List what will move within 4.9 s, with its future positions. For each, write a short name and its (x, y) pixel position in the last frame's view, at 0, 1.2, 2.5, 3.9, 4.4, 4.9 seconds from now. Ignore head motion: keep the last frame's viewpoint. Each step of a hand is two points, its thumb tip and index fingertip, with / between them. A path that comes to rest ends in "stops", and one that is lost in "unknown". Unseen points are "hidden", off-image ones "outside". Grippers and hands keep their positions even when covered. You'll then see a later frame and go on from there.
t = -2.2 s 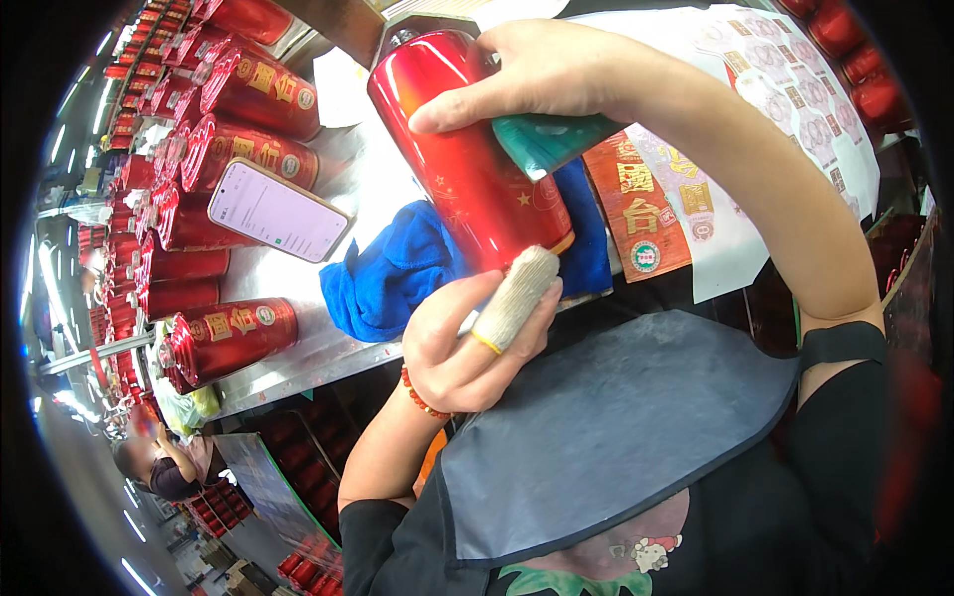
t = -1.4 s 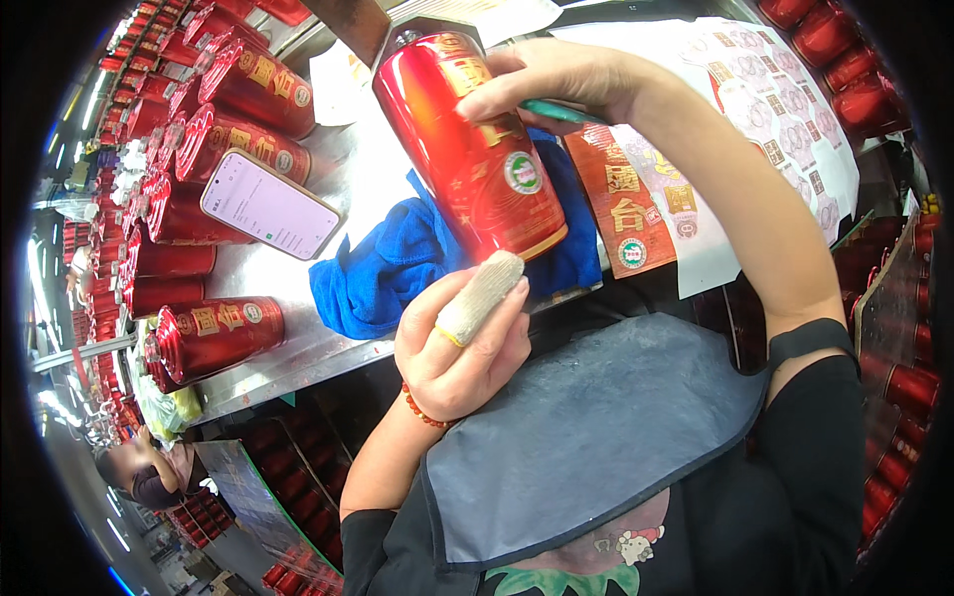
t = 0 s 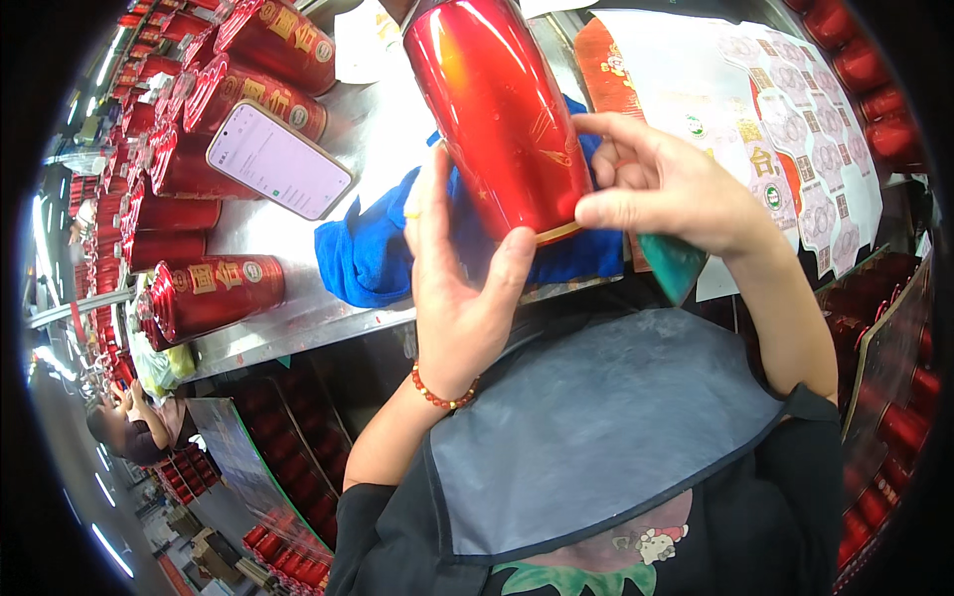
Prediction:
red bottle with gold decals: (499, 116) (506, 125) (510, 123) (519, 122) (522, 119) (493, 121)
green plastic scraper: (672, 264) (680, 166) (680, 220) (681, 252) (659, 141) (597, 112)
left hand: (525, 235)/(438, 155) (488, 255)/(461, 196) (494, 242)/(433, 170) (523, 244)/(465, 170) (521, 286)/(516, 244) (576, 268)/(599, 228)
right hand: (579, 220)/(568, 133) (587, 113)/(569, 79) (581, 161)/(579, 104) (590, 210)/(573, 130) (569, 83)/(548, 71) (473, 59)/(483, 52)

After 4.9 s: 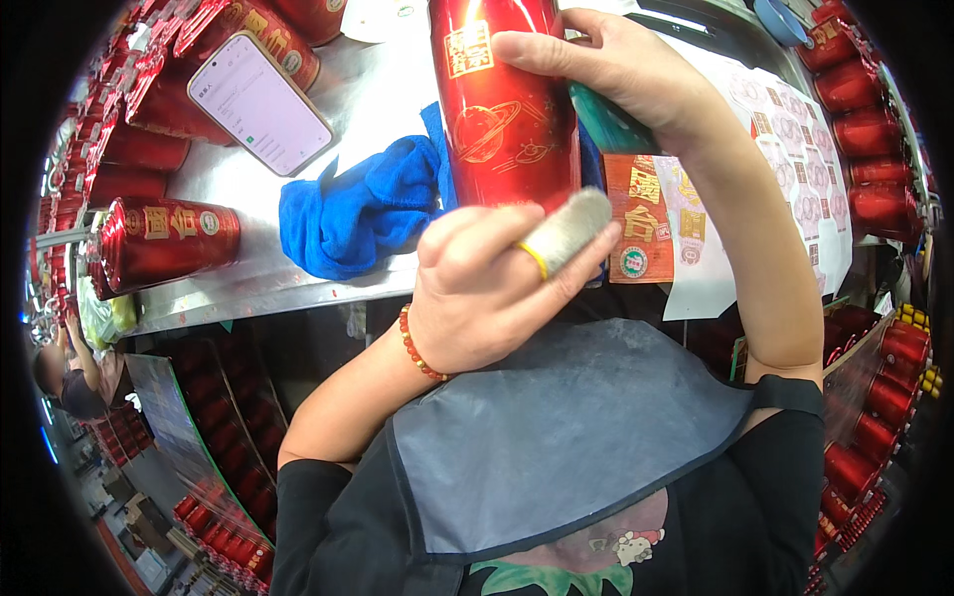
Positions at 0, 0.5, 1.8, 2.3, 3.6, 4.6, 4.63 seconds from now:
green plastic scraper: (608, 119) (630, 109) (607, 79) (605, 103) (631, 101) (610, 82) (610, 83)
left hand: (554, 269)/(589, 234) (506, 257)/(483, 203) (492, 274)/(523, 260) (509, 277)/(542, 260) (498, 272)/(529, 261) (536, 228)/(465, 101) (535, 228)/(463, 100)
right hand: (504, 37)/(505, 35) (541, 48)/(523, 64) (499, 36)/(508, 46) (481, 50)/(496, 38) (545, 37)/(531, 65) (506, 30)/(472, 42) (507, 30)/(472, 42)

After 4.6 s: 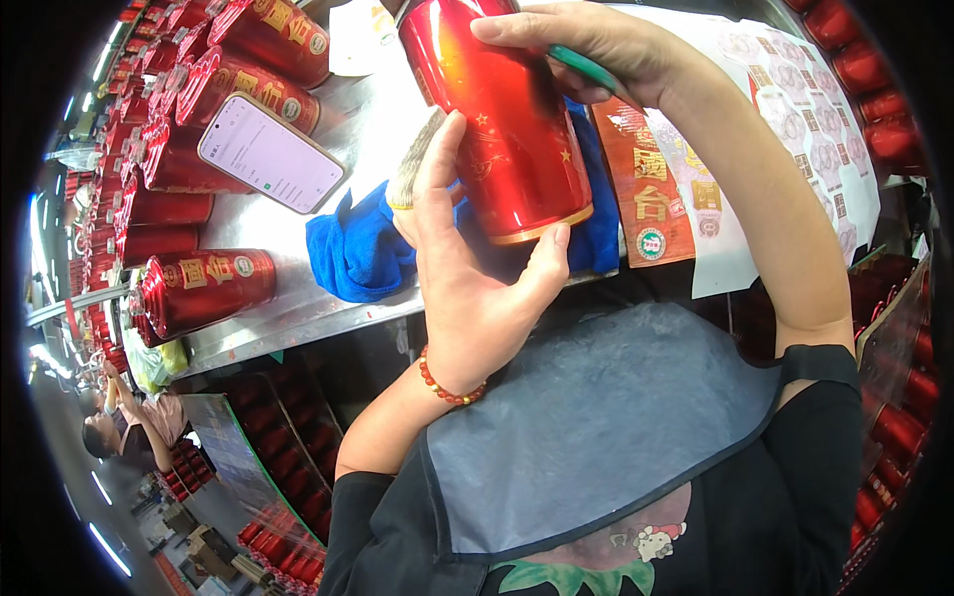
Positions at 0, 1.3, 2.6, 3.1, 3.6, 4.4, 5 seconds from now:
green plastic scraper: (587, 70) (600, 61) (910, 399) hidden hidden (845, 269) (831, 263)
left hand: (542, 227)/(446, 120) (558, 262)/(428, 131) (585, 292)/(592, 176) (215, 274)/(174, 259) (301, 189)/(258, 182) (312, 194)/(297, 169) (305, 187)/(299, 170)
right hand: (471, 44)/(449, 60) (504, 15)/(505, 57) unknown

